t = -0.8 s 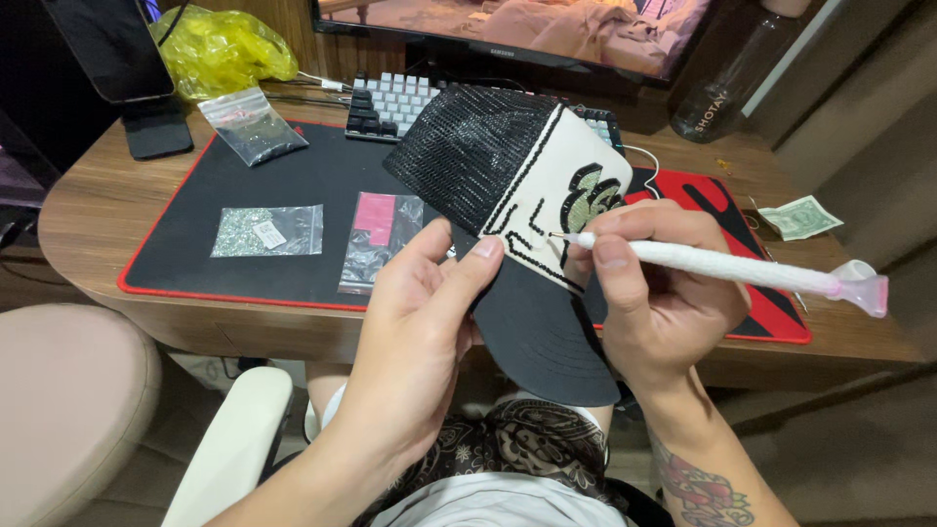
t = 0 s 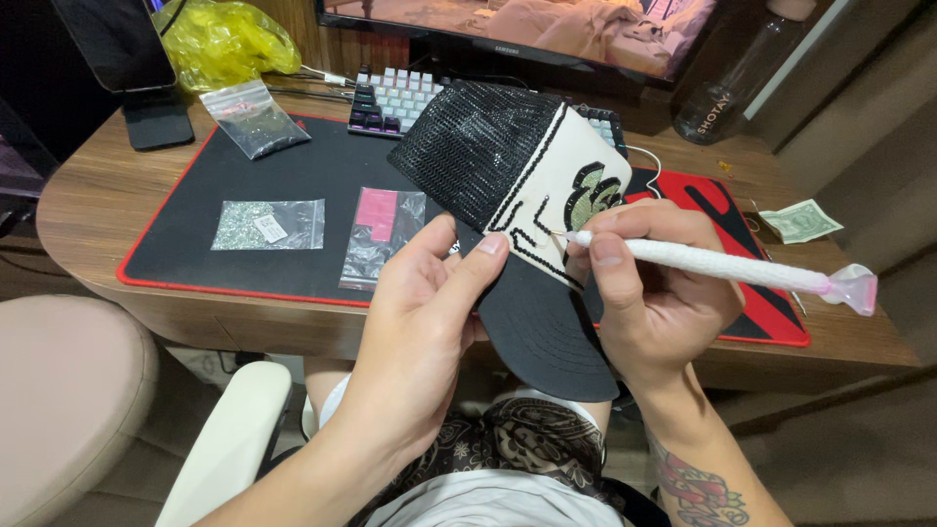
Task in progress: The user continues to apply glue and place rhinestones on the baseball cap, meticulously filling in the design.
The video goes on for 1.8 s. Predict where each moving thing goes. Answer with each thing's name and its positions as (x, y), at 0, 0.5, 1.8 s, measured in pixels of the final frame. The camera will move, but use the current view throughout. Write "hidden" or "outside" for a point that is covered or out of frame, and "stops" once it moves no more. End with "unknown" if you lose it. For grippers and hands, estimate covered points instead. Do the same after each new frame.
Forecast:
white rhinestone pen with pink gem end: (717, 265) (714, 263) (693, 250)

